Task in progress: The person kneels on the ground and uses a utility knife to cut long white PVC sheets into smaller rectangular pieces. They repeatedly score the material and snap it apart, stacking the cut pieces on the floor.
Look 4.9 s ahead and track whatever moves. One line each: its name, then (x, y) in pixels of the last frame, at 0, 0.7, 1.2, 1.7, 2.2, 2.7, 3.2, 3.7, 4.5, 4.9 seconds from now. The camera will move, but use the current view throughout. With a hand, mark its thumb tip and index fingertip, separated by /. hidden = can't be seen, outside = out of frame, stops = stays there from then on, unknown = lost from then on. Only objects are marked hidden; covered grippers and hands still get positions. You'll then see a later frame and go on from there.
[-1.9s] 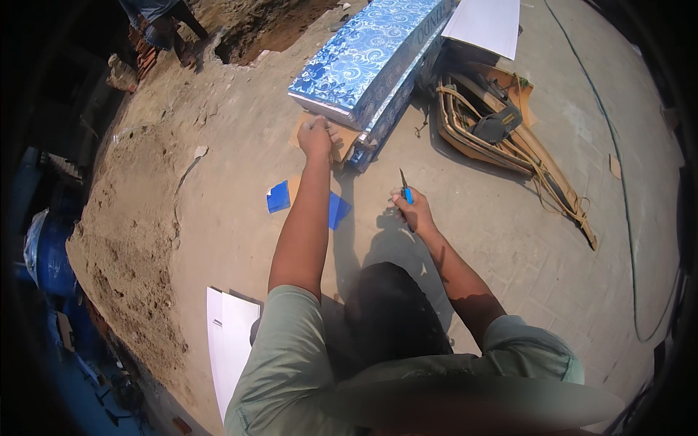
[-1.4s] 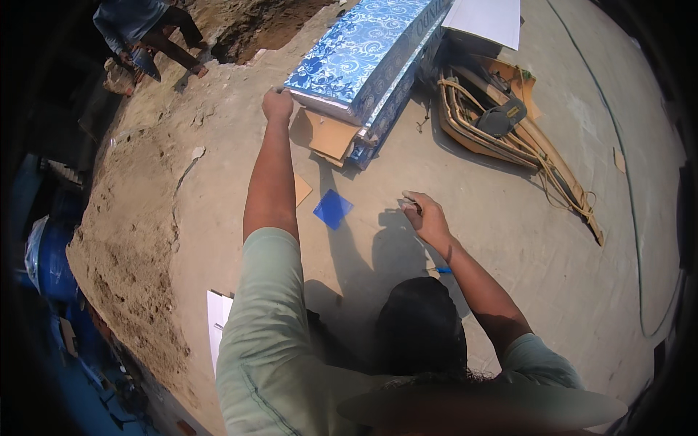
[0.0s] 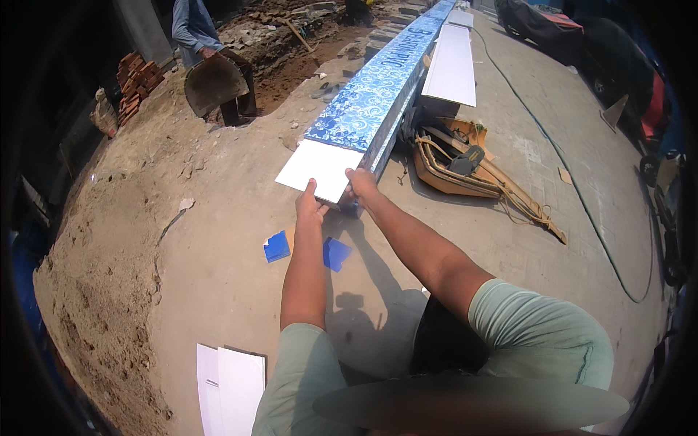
long white PVC sheet: (320, 170) (218, 375) (233, 351) (199, 422) (197, 414) (204, 414) (200, 414) outside (207, 401) (206, 422)
cut white PVC panel: (242, 392) (242, 392) outside outside outside outside outside outside outside outside
stack of white PVC panels: (209, 392) (209, 392) (209, 392) (209, 392) (209, 392) outside outside outside outside outside
left hand: (311, 180)/(315, 183) outside outside outside (227, 415)/(225, 418) (228, 420)/(226, 421) outside outside/(232, 432) outside outside
right hand: (347, 172)/(345, 180) (259, 376)/(227, 366) (264, 332)/(238, 342) (224, 421)/(208, 430) (234, 400)/(208, 406) (236, 403)/(213, 403) (237, 398)/(214, 408) outside (191, 356)/(200, 342) (190, 395)/(186, 381)

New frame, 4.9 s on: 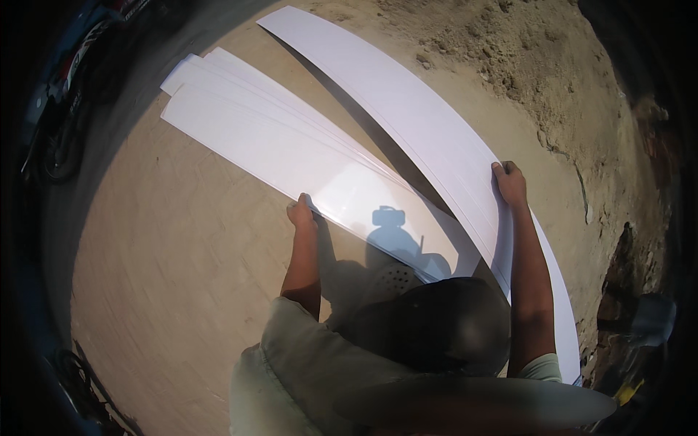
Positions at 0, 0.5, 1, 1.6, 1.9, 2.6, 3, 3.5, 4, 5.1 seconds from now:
long white PVC sheet: (458, 158) (487, 204) (495, 216) (548, 319) (562, 375) stops
cut white PVC panel: (305, 163) (317, 169) (292, 123) (417, 138) (412, 149) (475, 223) (479, 216) (475, 207) (474, 202) (509, 229)
left hand: (303, 195)/(299, 198) (264, 147)/(269, 150) (196, 74)/(196, 82) (331, 78)/(334, 89) (344, 97)/(335, 107) (419, 173)/(419, 183) (439, 201)/(435, 203) (428, 177)/(415, 180) (430, 174)/(418, 178) (430, 180)/(424, 168)
right hand: (495, 164)/(504, 164) (455, 261)/(462, 235) (460, 252)/(464, 233) (533, 237)/(515, 226) (522, 253)/(506, 245) (537, 344)/(541, 340) (562, 364)/(562, 366) (570, 358)/(568, 360) (570, 356)/(568, 358) (435, 418)/(436, 421)

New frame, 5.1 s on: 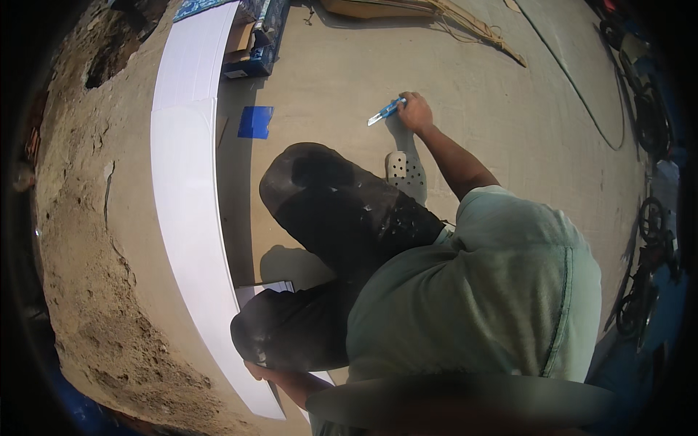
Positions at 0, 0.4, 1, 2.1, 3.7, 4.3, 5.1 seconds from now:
blue utility knife: (389, 109) (378, 107) (259, 4) (126, 109) (183, 106) (119, 128) (128, 129)
cut white PVC panel: (194, 256) (202, 249) (199, 254) (205, 261) (210, 249) (210, 263) (210, 266)
left hand: (250, 358)/(249, 361) (173, 284)/(167, 286) (164, 124)/(155, 140) (155, 121)/(170, 133) (156, 118)/(173, 130) (152, 120)/(169, 132) (152, 115)/(168, 127)
right hand: (396, 105)/(398, 95) (393, 109)/(388, 99) (278, 37)/(283, 41) (179, 96)/(162, 93) (244, 83)/(222, 89) (171, 97)/(161, 100) (178, 95)/(177, 101)

